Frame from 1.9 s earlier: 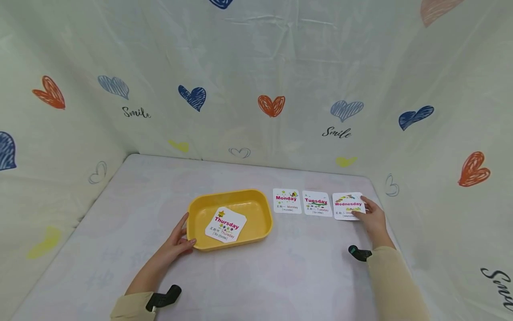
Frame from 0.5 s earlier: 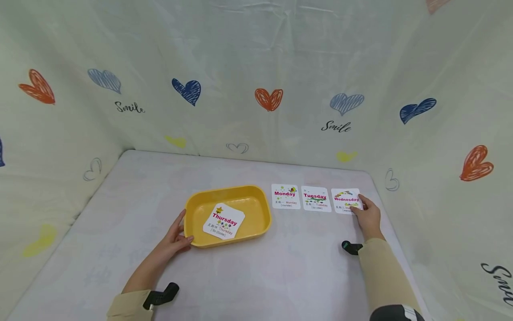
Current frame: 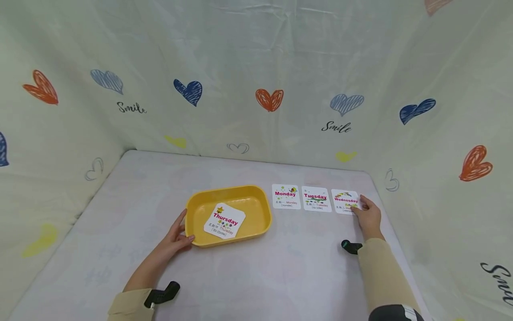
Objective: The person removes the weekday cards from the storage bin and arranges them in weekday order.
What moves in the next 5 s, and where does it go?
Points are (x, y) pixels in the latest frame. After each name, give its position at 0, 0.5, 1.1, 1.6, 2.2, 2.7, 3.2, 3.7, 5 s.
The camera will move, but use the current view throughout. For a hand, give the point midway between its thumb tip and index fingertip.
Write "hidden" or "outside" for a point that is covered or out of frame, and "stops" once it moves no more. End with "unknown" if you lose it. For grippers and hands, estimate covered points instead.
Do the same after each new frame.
right hand: (358, 202) (354, 197) (327, 193) (300, 195) (264, 205) (242, 212) (231, 217) (226, 217) (231, 217)

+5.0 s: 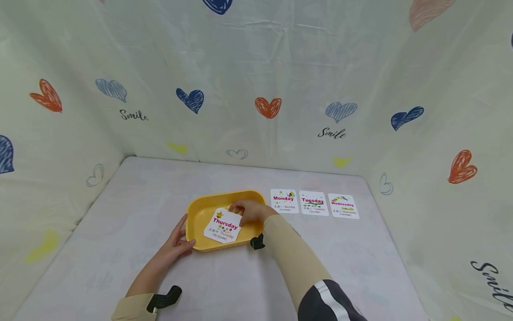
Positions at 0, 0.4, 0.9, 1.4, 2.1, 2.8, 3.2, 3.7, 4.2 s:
Thursday card: (224, 226) (224, 225) (224, 226) (224, 225) (223, 225) (230, 223) (246, 217) (269, 221) (288, 229)
right hand: (230, 221) (231, 221) (228, 221) (230, 222) (228, 219) (234, 215) (250, 206) (271, 209) (292, 219)

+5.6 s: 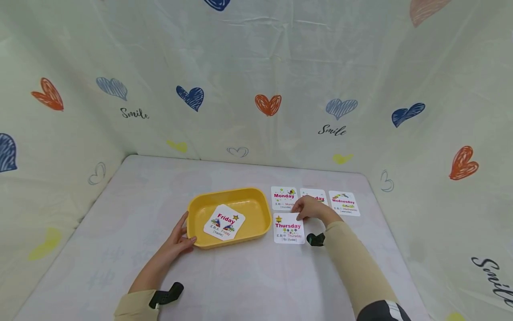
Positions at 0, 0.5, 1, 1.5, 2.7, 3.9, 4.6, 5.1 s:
Friday card: (224, 222) (224, 222) (224, 222) (224, 222) (224, 222) (222, 224) (220, 225) (214, 227)
right hand: (294, 219) (292, 220) (292, 221) (285, 209) (231, 213) (227, 223) (220, 223) (216, 225)

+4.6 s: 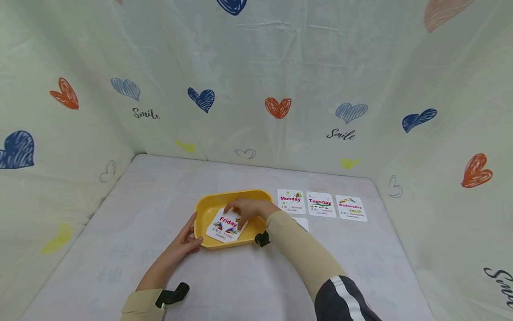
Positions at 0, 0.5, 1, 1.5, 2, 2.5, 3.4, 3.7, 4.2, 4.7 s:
Friday card: (227, 226) (222, 227) (220, 228) (219, 230) (220, 229) (223, 230) (228, 229) (233, 226) (246, 220) (267, 227)
right hand: (227, 224) (223, 225) (221, 227) (220, 227) (221, 227) (225, 230) (229, 226) (235, 222) (249, 215) (273, 220)

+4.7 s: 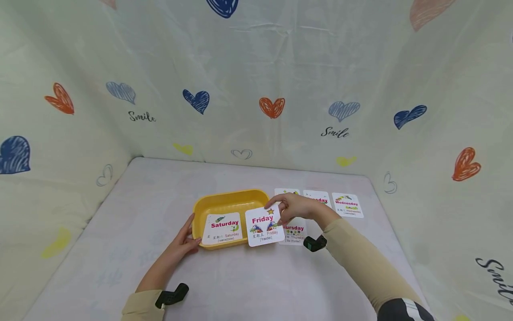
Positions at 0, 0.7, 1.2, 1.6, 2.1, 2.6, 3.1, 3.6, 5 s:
Friday card: (265, 226) (288, 234) (305, 232) (314, 229) (322, 231) stops
right hand: (270, 219) (296, 230) (313, 227) (320, 227) (328, 231) (331, 231) (330, 231) (328, 232) (284, 205)

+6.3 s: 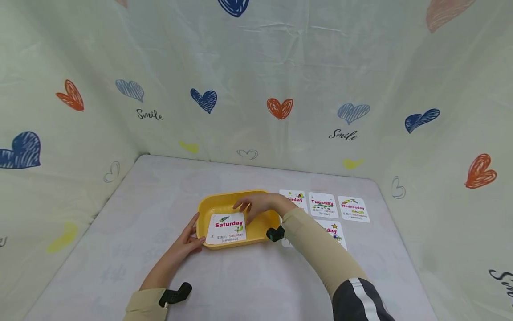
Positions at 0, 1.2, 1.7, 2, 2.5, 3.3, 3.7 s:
Saturday card: (228, 228) (227, 227) (227, 227) (228, 227) (235, 223) (263, 215) (278, 215)
right hand: (236, 219) (234, 221) (234, 223) (235, 227) (242, 220) (270, 210) (286, 210)

